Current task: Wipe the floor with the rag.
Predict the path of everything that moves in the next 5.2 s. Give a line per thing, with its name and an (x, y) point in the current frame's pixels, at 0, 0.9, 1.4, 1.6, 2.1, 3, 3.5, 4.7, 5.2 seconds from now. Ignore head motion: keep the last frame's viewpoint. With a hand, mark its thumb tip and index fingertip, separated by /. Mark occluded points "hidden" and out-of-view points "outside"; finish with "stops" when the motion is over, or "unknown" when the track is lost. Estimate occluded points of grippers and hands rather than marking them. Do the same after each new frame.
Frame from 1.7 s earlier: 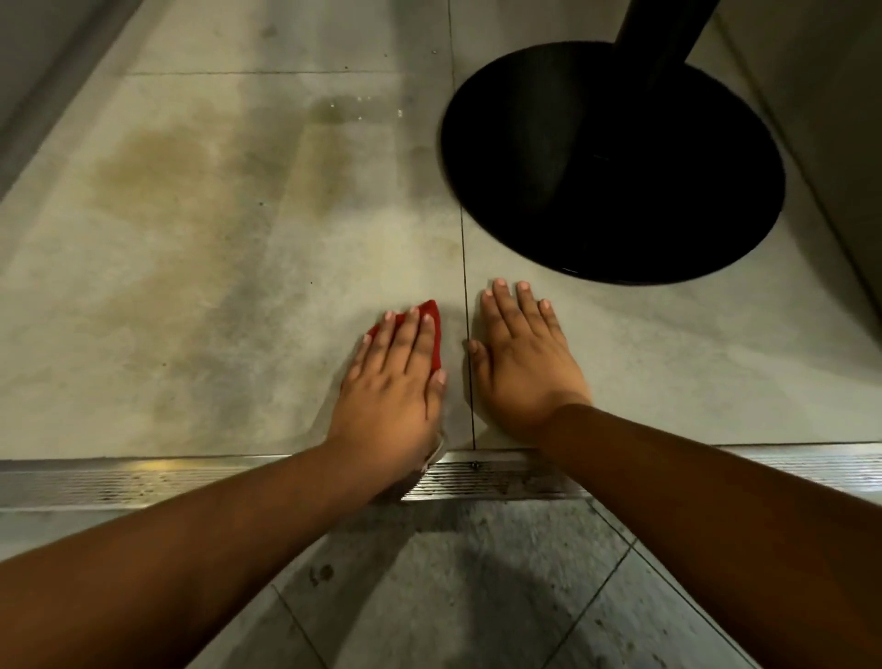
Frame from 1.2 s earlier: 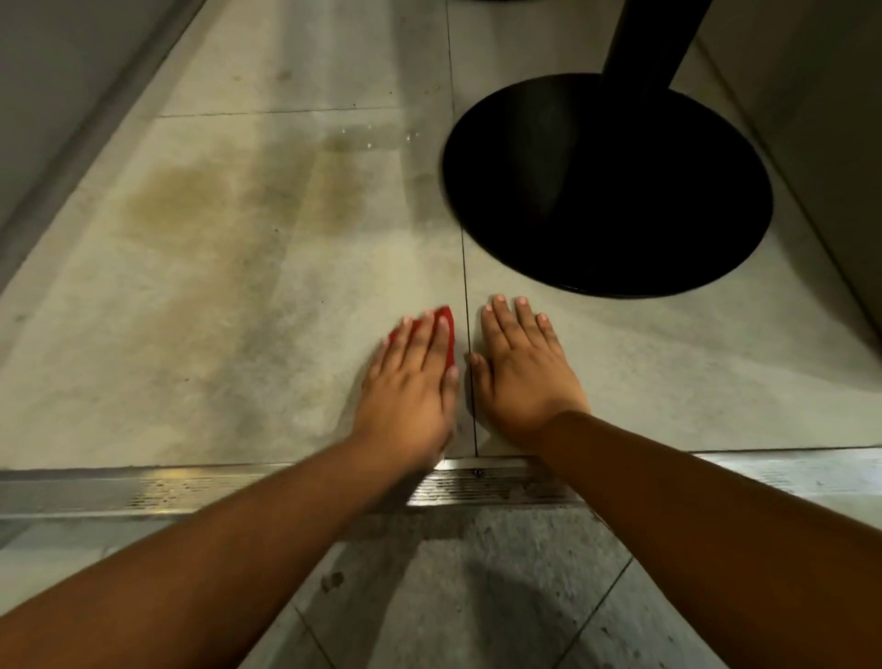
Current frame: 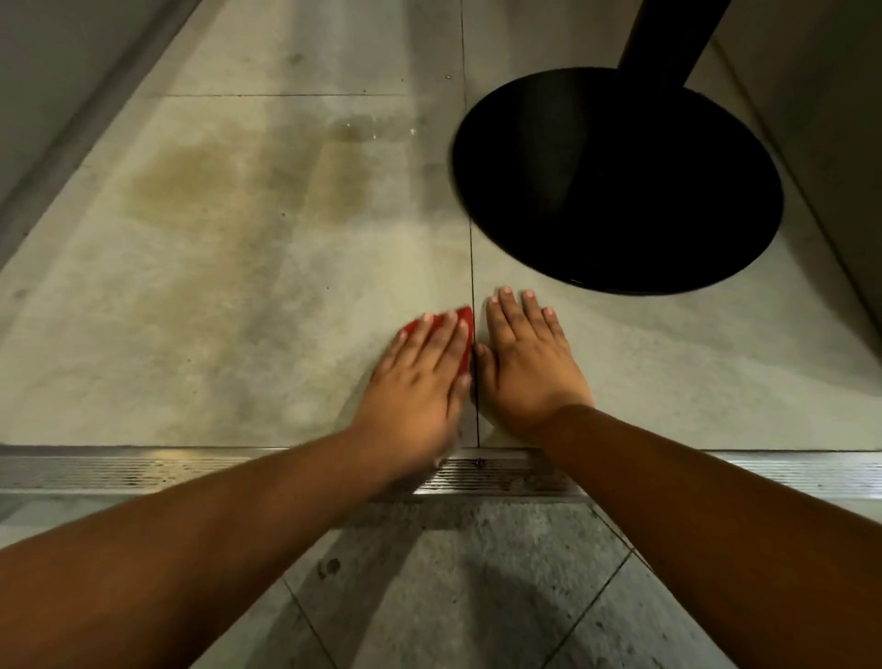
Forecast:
red rag: (448, 337) (440, 302) (443, 300) (453, 281) (436, 218) (434, 179) (424, 166) (417, 186) (421, 160)
left hand: (461, 369)/(456, 317) (462, 330)/(449, 282) (468, 329)/(454, 281) (471, 303)/(456, 258) (459, 233)/(439, 196) (450, 194)/(435, 161) (440, 181)/(423, 148) (434, 205)/(421, 171) (436, 176)/(423, 142)
right hand: (479, 342)/(494, 291) (480, 341)/(495, 291) (496, 311)/(506, 273) (507, 266)/(516, 229) (487, 198)/(489, 168) (485, 195)/(487, 164) (486, 194)/(487, 164) (486, 197)/(487, 169) (471, 148)/(475, 125)

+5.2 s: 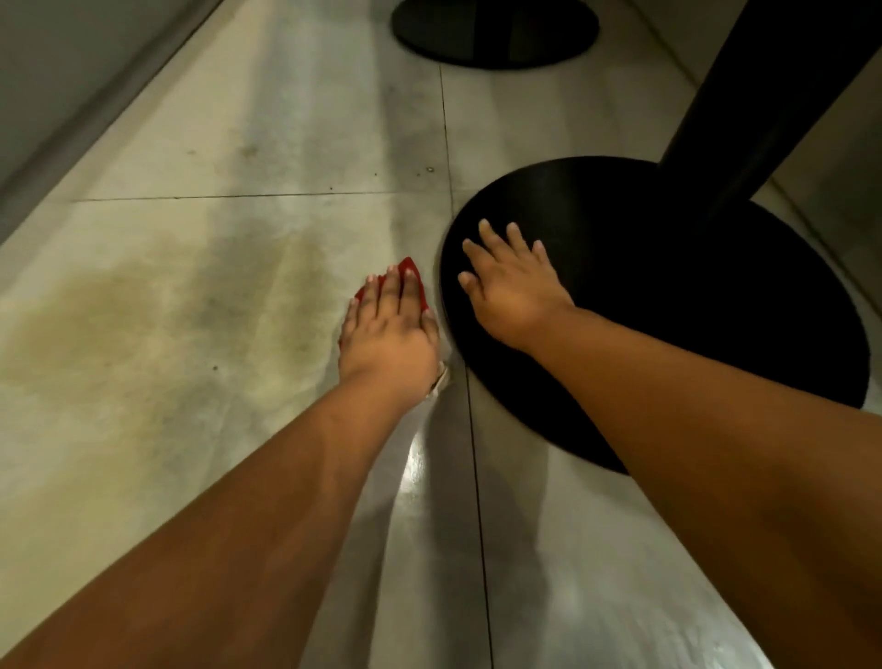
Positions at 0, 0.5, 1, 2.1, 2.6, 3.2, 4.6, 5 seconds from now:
red rag: (401, 286) (401, 249) (400, 240) (402, 254) (404, 243) (408, 335) (421, 443) (418, 522)
left hand: (421, 306)/(403, 261) (421, 265)/(404, 225) (418, 257)/(403, 216) (420, 275)/(410, 231) (421, 267)/(409, 224) (422, 373)/(416, 319) (441, 487)/(431, 413) (436, 571)/(420, 482)
right hand: (465, 270)/(468, 237) (465, 276)/(469, 238) (465, 276)/(469, 237) (464, 276)/(469, 237) (466, 275)/(471, 237) (465, 275)/(472, 237) (453, 330)/(469, 289) (470, 499)/(484, 430)

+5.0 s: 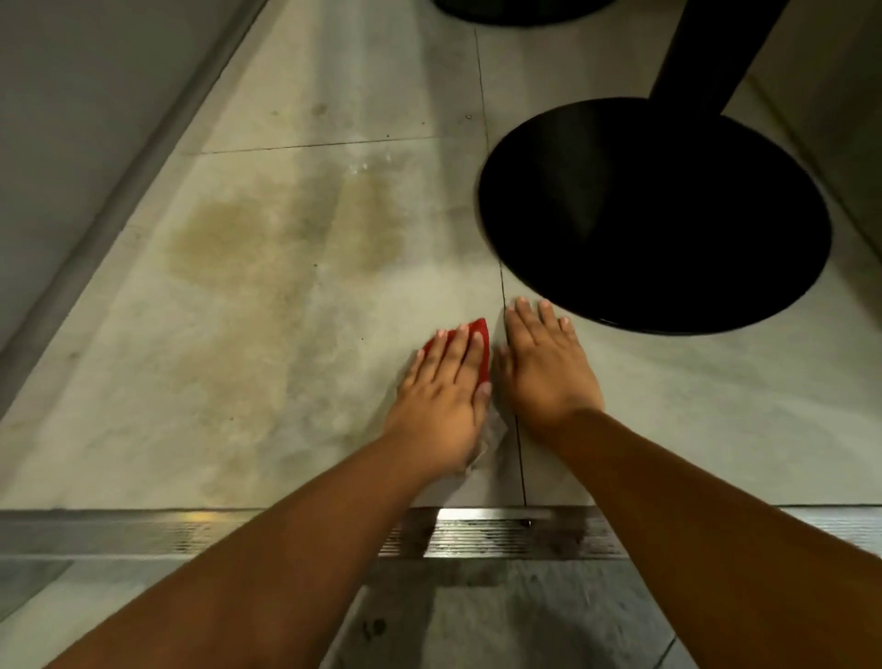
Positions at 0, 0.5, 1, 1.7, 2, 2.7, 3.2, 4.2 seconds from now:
red rag: (467, 348) (426, 432) (383, 387) (353, 330) (363, 399) (348, 356) (377, 395) (359, 376)
left hand: (480, 375)/(468, 326) (424, 480)/(429, 417) (386, 424)/(383, 368) (362, 364)/(357, 316) (375, 445)/(370, 391) (359, 390)/(353, 340) (384, 441)/(383, 386) (364, 423)/(364, 369)
right hand: (502, 338)/(512, 298) (506, 337)/(512, 297) (433, 345)/(434, 298) (412, 348)/(418, 307) stops

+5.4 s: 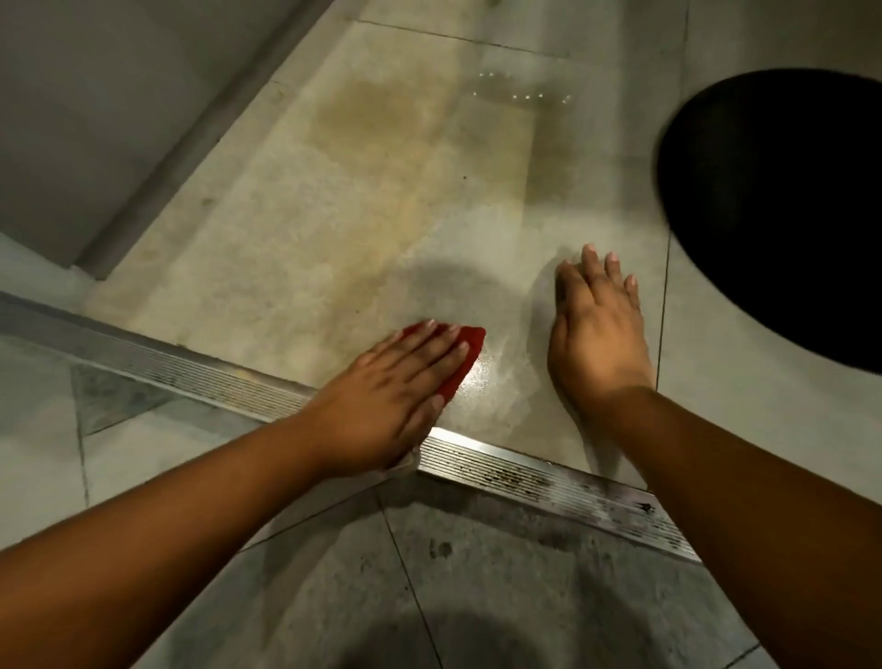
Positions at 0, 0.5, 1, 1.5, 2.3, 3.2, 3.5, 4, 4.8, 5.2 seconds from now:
red rag: (453, 349) (410, 314) (401, 273) (371, 249) (401, 302) (402, 277) (391, 261) (373, 270) (299, 297) (228, 272)
left hand: (437, 395)/(455, 339) (405, 359)/(414, 306) (401, 319)/(406, 267) (387, 283)/(380, 233) (396, 344)/(408, 293) (398, 322)/(409, 270) (383, 298)/(396, 250) (362, 306)/(374, 253) (310, 341)/(302, 292) (257, 303)/(234, 259)
right hand: (567, 303)/(571, 259) (456, 298)/(468, 252) (454, 296)/(465, 248) (456, 293)/(466, 249) (454, 294)/(465, 250) (454, 295)/(466, 252) (454, 292)/(466, 250) (454, 293)/(466, 248) (349, 301)/(361, 252) (349, 300)/(361, 249)

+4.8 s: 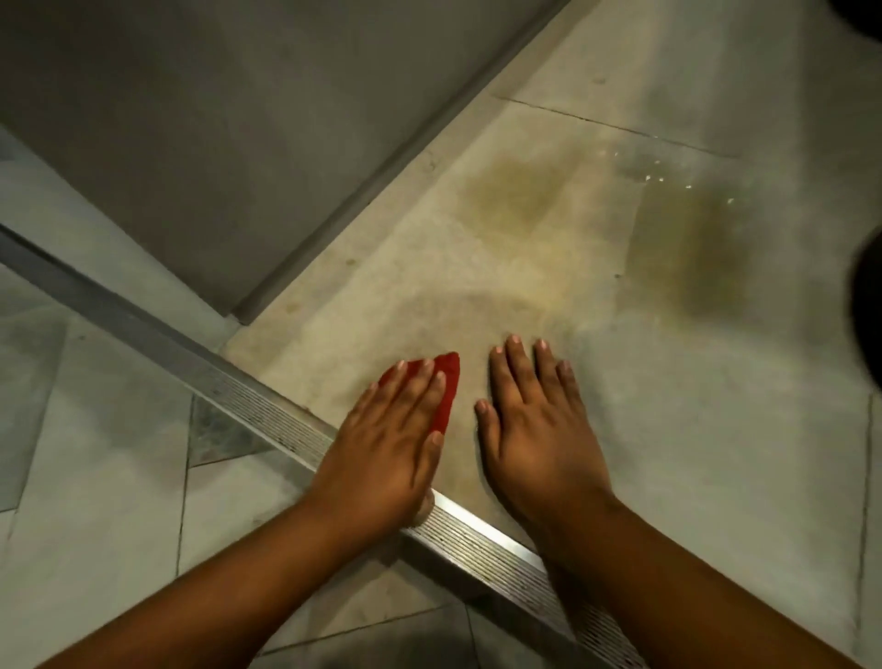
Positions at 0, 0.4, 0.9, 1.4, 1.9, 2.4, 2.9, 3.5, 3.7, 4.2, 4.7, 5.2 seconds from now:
red rag: (431, 382) (367, 345) (392, 370) (350, 333) (357, 284) (383, 281) (390, 303) (576, 410) (578, 433) (560, 428) (561, 409) (567, 403)
left hand: (437, 434)/(433, 375) (391, 383)/(373, 329) (414, 420)/(395, 364) (374, 359)/(347, 315) (369, 313)/(358, 272) (392, 312)/(386, 269) (402, 334)/(394, 288) (618, 499)/(618, 393) (507, 395)/(496, 333) (481, 392)/(476, 335) stops
right hand: (484, 398)/(500, 343) (485, 397)/(501, 340) (485, 396)/(501, 339) (424, 368)/(433, 315) (426, 373)/(437, 320) (425, 374)/(436, 319) (449, 381)/(471, 320) (618, 384)/(650, 346) (550, 425)/(587, 380) (510, 469)/(540, 410) (514, 450)/(535, 391) (519, 440)/(541, 384)

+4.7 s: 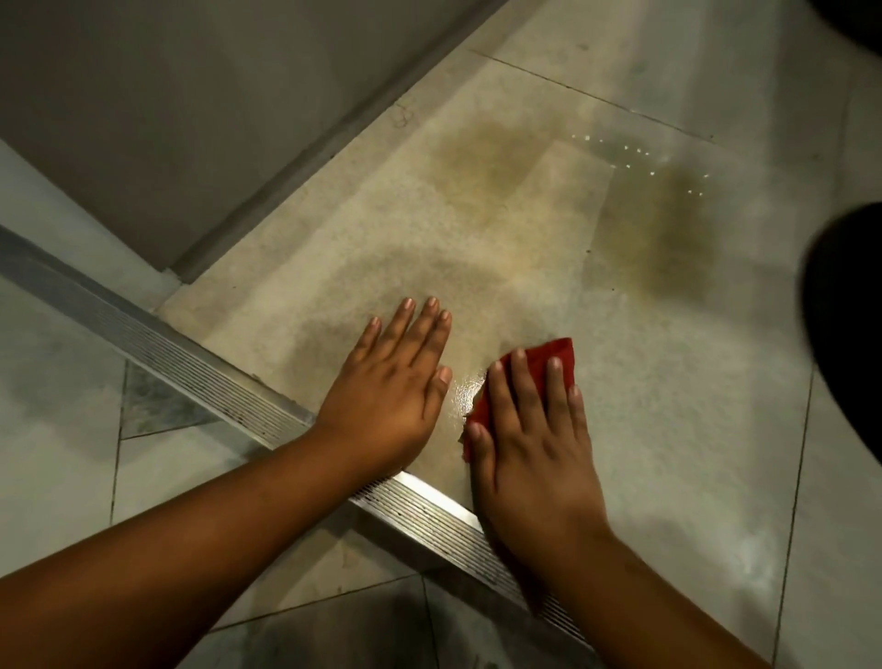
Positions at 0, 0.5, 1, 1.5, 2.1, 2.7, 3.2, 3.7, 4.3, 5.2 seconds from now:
red rag: (526, 383) (532, 378) (536, 364) (532, 361) (546, 300) (545, 295) (539, 297) (479, 304) (417, 340) (518, 366)
left hand: (445, 366)/(442, 307) (445, 366)/(442, 306) (446, 365)/(445, 306) (443, 364)/(443, 306) (445, 363)/(444, 308) (445, 364)/(446, 308) (446, 365)/(438, 302) (345, 353)/(325, 279) (341, 352)/(326, 282) (430, 355)/(421, 267)
right hand: (477, 425)/(501, 365) (483, 415)/(507, 358) (480, 395)/(508, 342) (482, 393)/(506, 337) (499, 315)/(529, 269) (495, 312)/(525, 267) (489, 313)/(522, 270) (423, 325)/(461, 278) (366, 392)/(391, 331) (478, 395)/(505, 328)

